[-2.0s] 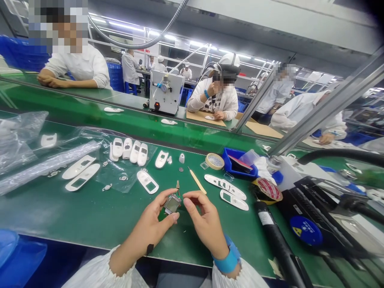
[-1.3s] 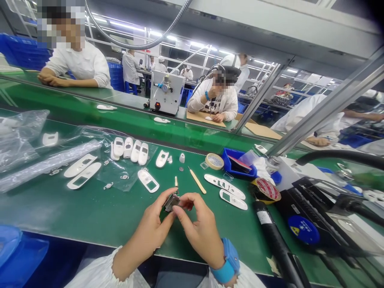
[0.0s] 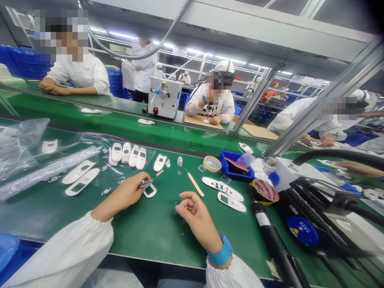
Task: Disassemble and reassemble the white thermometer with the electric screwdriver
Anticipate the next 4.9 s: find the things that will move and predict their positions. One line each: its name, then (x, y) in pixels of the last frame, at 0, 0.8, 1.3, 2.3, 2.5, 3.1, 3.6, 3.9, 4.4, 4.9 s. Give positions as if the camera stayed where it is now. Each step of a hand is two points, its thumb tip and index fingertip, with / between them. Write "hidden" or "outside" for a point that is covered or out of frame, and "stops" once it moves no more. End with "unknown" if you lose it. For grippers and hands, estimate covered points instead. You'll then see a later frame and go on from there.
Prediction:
green circuit board with LCD: (146, 183) (149, 182) (159, 183) (170, 192) (173, 195) (181, 198) (185, 199) (184, 204) (186, 201) (181, 202)
white thermometer front shell: (148, 189) (148, 190) (163, 189) (178, 206) (178, 208) (185, 203) (188, 203) (187, 209) (188, 205) (179, 210)
clear screen film: (177, 205) (181, 213) (184, 211) hidden hidden hidden hidden hidden hidden (200, 205)
black tape strip: hidden hidden hidden (148, 220) (151, 225) (162, 236) (165, 241) (160, 238) (153, 233) (146, 228)
left hand: (145, 187)/(150, 185) (145, 185)/(147, 184) (161, 184)/(159, 185) (172, 201)/(172, 197) (178, 191)/(175, 199) (185, 200)/(187, 197) (185, 202)/(192, 191) (189, 214)/(194, 191) (189, 208)/(191, 194) (178, 200)/(186, 201)
right hand: (177, 205)/(180, 197) (180, 205)/(180, 198) (184, 202)/(181, 202) (184, 205)/(185, 195) (185, 206)/(186, 196) (187, 207)/(187, 196) (188, 204)/(189, 195) (191, 203)/(191, 194) (193, 198)/(192, 195) (204, 207)/(201, 201)

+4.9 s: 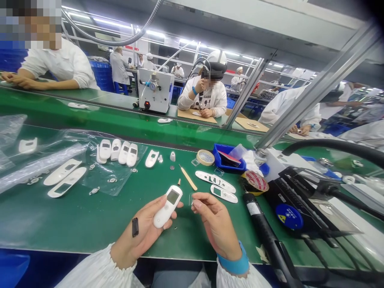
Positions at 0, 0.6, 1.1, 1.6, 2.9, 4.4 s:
clear screen film: (191, 200) (185, 223) (184, 216) (182, 213) (174, 203) (175, 204)
black tape strip: (135, 227) (134, 236) (134, 239) (135, 236) (139, 234) (140, 234)
left hand: (169, 196)/(177, 196) (169, 201)/(176, 199) (168, 201)/(176, 199) (167, 200)/(176, 202) (169, 201)/(178, 204) (170, 200)/(178, 206)
right hand: (195, 202)/(193, 196) (186, 223)/(185, 208) (186, 214)/(184, 217) (186, 208)/(184, 210) (179, 201)/(175, 203) (180, 202)/(175, 204)

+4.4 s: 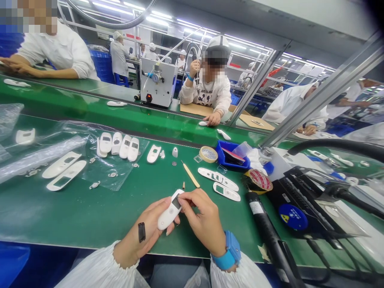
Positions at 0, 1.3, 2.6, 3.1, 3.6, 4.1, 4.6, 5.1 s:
green circuit board with LCD: (176, 202) (177, 201) (177, 191) (183, 187) (183, 192) (185, 190) (190, 199) (192, 199)
white thermometer front shell: (170, 210) (171, 209) (175, 196) (182, 186) (180, 192) (181, 193) (140, 220) (128, 205)
clear screen film: (178, 202) (177, 201) hidden hidden hidden hidden (193, 194) (194, 195)
black tape strip: (142, 232) (141, 237) (153, 203) (152, 213) (152, 224) (151, 228) (141, 204) (146, 225)
left hand: (172, 198)/(181, 203) (171, 196)/(182, 199) (185, 185)/(186, 188) (181, 193)/(186, 176) (187, 202)/(187, 179) (186, 203)/(186, 178) (164, 177)/(165, 168) (190, 208)/(191, 189)
right hand: (183, 200)/(178, 202) (193, 188)/(193, 184) (193, 189)/(191, 182) (182, 189)/(185, 183) (188, 190)/(187, 185) (191, 193)/(192, 184) (198, 195)/(192, 188) (198, 197)/(191, 190)

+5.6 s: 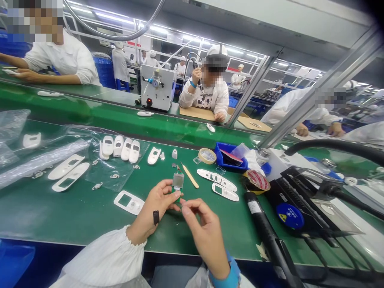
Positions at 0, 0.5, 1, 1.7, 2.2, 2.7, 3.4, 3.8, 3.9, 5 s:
green circuit board with LCD: (178, 183) (170, 177) (171, 179) (175, 194) (169, 191) (173, 192) (180, 198) (180, 198) (180, 197) (179, 194)
clear screen film: (178, 181) (170, 175) (171, 177) (175, 192) (168, 188) (172, 188) (180, 196) stops
black tape strip: (156, 217) (158, 220) (165, 221) (185, 211) (182, 202) (185, 202) (178, 206) (177, 205) (178, 205) (179, 202)
left hand: (184, 191)/(179, 183) (176, 184)/(170, 178) (178, 186)/(171, 179) (185, 203)/(179, 193) (180, 196)/(175, 186) (177, 196)/(176, 188) (184, 210)/(183, 192) (183, 208)/(182, 193) (183, 208)/(182, 193) (181, 201)/(183, 197)
right hand: (184, 208)/(182, 209) (159, 222)/(161, 228) (167, 226)/(170, 231) (187, 213)/(191, 217) (184, 206)/(183, 206) (193, 205)/(192, 210) (183, 207)/(183, 214) (184, 206)/(184, 212) (184, 206)/(185, 212) (184, 203)/(183, 209)

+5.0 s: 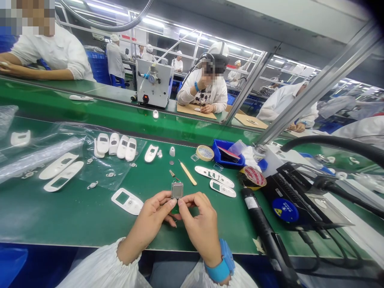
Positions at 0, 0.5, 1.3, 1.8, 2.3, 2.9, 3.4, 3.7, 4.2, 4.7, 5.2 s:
right hand: (181, 200)/(181, 207) (180, 197)/(180, 194) (180, 200)/(176, 202) (179, 202)/(178, 203) (180, 201)/(177, 205) (178, 204)/(175, 207) (178, 203)/(176, 207) (179, 203)/(177, 206) (178, 204)/(177, 208) (178, 204)/(176, 208) (190, 195)/(187, 190)

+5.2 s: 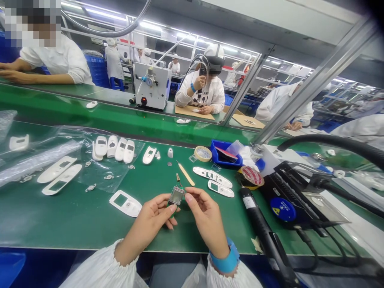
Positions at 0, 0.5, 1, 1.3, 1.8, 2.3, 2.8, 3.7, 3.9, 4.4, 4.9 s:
green circuit board with LCD: (176, 198) (175, 199) (174, 201) (174, 205) (171, 203) (153, 201) (105, 199) (134, 202) stops
clear screen film: (176, 196) (176, 198) (175, 199) (176, 200) (175, 200) (162, 198) (162, 201) (161, 205) (162, 205) stops
left hand: (179, 204)/(180, 195) (178, 208)/(179, 196) (175, 209)/(177, 197) (169, 202)/(179, 199) (171, 208)/(179, 201) (153, 208)/(158, 195) (108, 204)/(110, 194) (132, 207)/(141, 195) stops
right hand: (187, 195)/(185, 191) (184, 194)/(185, 194) (182, 197)/(183, 201) (183, 199)/(184, 203) (183, 203)/(183, 207) (169, 198)/(167, 196) (146, 202)/(138, 205) (164, 202)/(160, 201) (166, 201)/(162, 201) stops

